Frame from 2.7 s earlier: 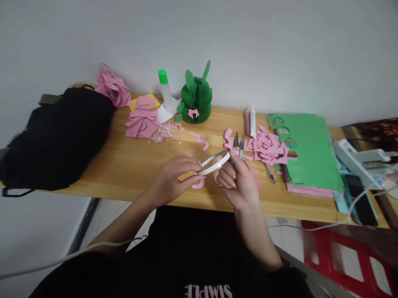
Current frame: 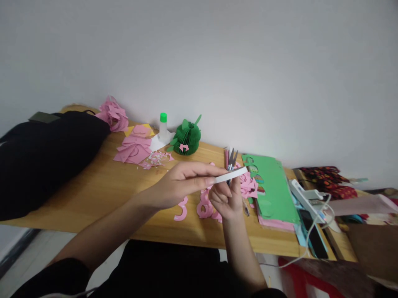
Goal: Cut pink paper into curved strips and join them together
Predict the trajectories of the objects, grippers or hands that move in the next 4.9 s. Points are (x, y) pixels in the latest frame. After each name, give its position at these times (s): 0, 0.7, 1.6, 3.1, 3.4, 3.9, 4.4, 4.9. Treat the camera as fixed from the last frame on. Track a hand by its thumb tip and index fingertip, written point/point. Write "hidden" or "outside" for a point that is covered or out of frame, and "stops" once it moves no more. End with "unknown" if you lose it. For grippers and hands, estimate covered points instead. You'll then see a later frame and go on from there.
white tape roll: (230, 175) (226, 170) (216, 170) (229, 172) (226, 171) (220, 168) (200, 187) (200, 193)
blue-handled thread snips: (231, 165) (228, 161) (242, 165) (264, 184) (246, 178) (233, 177) (225, 182) (218, 188)
left hand: (219, 181)/(232, 178) (220, 183)/(233, 177) (201, 157)/(205, 159) (211, 182)/(216, 187) (215, 200)/(227, 184) (216, 181)/(212, 168) (203, 180)/(201, 174) (206, 190)/(208, 182)
right hand: (238, 172)/(222, 181) (232, 167)/(220, 185) (236, 172)/(229, 183) (248, 179)/(234, 189) (233, 174)/(228, 185) (225, 176)/(218, 194) unknown

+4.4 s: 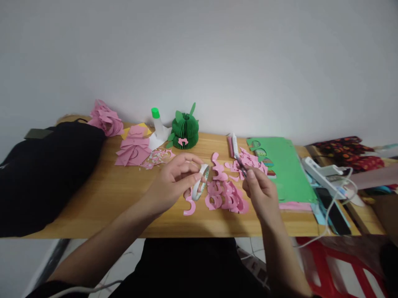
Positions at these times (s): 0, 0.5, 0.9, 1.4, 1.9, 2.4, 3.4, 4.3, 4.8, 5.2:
white tape roll: (200, 182) (201, 189) (198, 192) (162, 190) (157, 191) stops
blue-handled thread snips: (229, 173) (222, 179) (217, 181) (214, 180) (210, 178) (217, 177) (209, 184) stops
small white tape piece: hidden hidden hidden hidden (198, 186) (201, 184) (200, 171) (200, 172) (201, 173) (198, 171)
left hand: (203, 174)/(200, 167) (208, 184)/(210, 175) (206, 185)/(206, 177) (171, 198)/(176, 184) (194, 191)/(198, 186) (198, 185)/(198, 188) (200, 173)/(197, 172) (201, 174)/(199, 174) (201, 175)/(199, 174) (197, 174)/(194, 171)

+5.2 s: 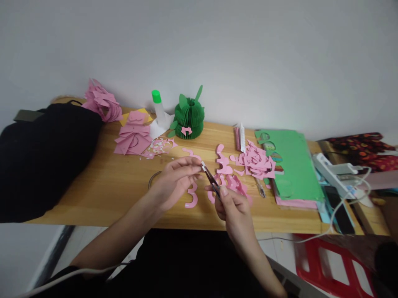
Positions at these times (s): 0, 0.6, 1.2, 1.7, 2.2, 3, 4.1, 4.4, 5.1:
blue-handled thread snips: (213, 180) (213, 192) (215, 198) (218, 203) (228, 204) (215, 201) (200, 191) stops
small white tape piece: (203, 166) (199, 167) (201, 171) (203, 177) (202, 175) hidden hidden hidden hidden
left hand: (202, 170)/(199, 166) (200, 184)/(195, 170) (202, 186)/(197, 172) (203, 193)/(202, 178) (202, 191)/(200, 175) (195, 207)/(193, 202) (185, 203)/(191, 199) (187, 201)/(188, 202) (182, 200)/(188, 196)
right hand: (221, 187)/(204, 197) (217, 198)/(209, 203) (216, 206)/(212, 197) (220, 208)/(219, 198) (220, 207)/(221, 199) (211, 204)/(209, 202) (194, 198)/(204, 184) stops

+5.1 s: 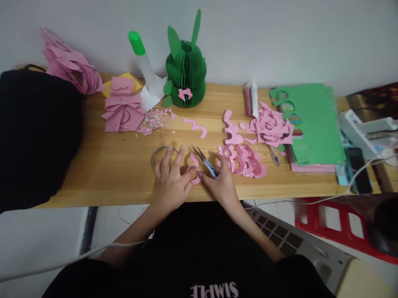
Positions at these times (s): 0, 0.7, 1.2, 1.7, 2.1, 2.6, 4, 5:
blue-handled thread snips: (207, 164) (203, 157) (203, 158) (206, 156) (205, 144) (202, 143) (198, 195) (198, 195)
right hand: (200, 171)/(209, 156) (198, 161)/(199, 168) (198, 162)/(200, 169) (200, 162)/(201, 165) (196, 150)/(196, 154) (192, 150)/(192, 154) (202, 181)/(198, 181) (203, 181)/(196, 182)

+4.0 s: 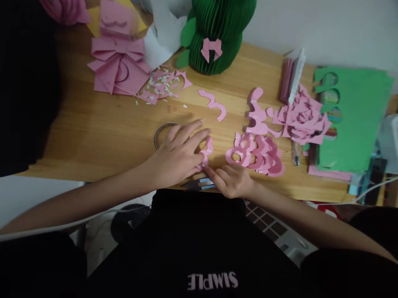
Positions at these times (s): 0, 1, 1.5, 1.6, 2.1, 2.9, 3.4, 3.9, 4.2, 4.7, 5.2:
white tape roll: (169, 138) (169, 138) (169, 138) (169, 138) (169, 138) (169, 138) (169, 138) (169, 138) (169, 138) (169, 138) (177, 145)
blue-handled thread snips: (201, 184) (201, 184) (201, 184) (201, 184) (247, 178) (220, 174) (233, 156) (257, 157) (240, 154) (241, 154) (236, 118)
wavy pink paper strip: (206, 153) (207, 152) (206, 153) (205, 154) (207, 154) (229, 145) (234, 143) (236, 147) (235, 123) (233, 120) (228, 124)
wavy pink paper strip: (213, 104) (213, 104) (213, 104) (213, 104) (213, 104) (217, 103) (213, 132) (213, 132) (213, 134) (214, 137) (210, 138)
layered piece of joined pink strips: (256, 153) (256, 153) (256, 153) (256, 153) (256, 153) (256, 153) (265, 157) (275, 167) (277, 165) (277, 175) (277, 175)
left hand: (203, 165)/(199, 160) (203, 164)/(199, 160) (204, 164)/(198, 160) (203, 164)/(198, 160) (200, 163)/(193, 171) (219, 132)/(224, 122) (226, 170)/(231, 161) (227, 166)/(229, 164) (223, 137)/(226, 136) (207, 150)/(208, 148) (186, 162)/(184, 155)
right hand: (212, 172)/(206, 170) (213, 172)/(203, 171) (217, 174)/(203, 168) (219, 175)/(205, 168) (258, 181)/(251, 171) (235, 178)/(229, 167) (237, 165)/(239, 151) (259, 160)/(248, 165) (243, 161)/(243, 162) (240, 163)/(238, 167) (230, 126)/(229, 126)

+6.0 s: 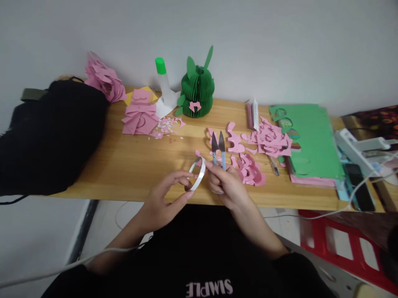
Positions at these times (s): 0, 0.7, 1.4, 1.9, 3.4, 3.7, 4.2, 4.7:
white tape roll: (197, 175) (195, 184) (202, 186) (184, 167) (158, 167) stops
blue-handled thread snips: (219, 151) (225, 153) (219, 172) (216, 164) (221, 153) (220, 152) (217, 159) (216, 158)
small white tape piece: hidden hidden hidden hidden (207, 163) (206, 158) (206, 146) (207, 146)
left hand: (189, 191)/(193, 178) (198, 188)/(199, 165) (208, 194)/(209, 166) (187, 179)/(191, 154) (206, 165)/(202, 170) (206, 159)/(204, 163) (206, 150)/(202, 150) (208, 151)/(206, 151)
right hand: (206, 162)/(213, 175) (233, 151)/(223, 171) (228, 173)/(226, 188) (222, 165)/(228, 182) (206, 165)/(209, 168) (217, 157)/(207, 159) (225, 161)/(213, 178) (225, 162)/(215, 179)

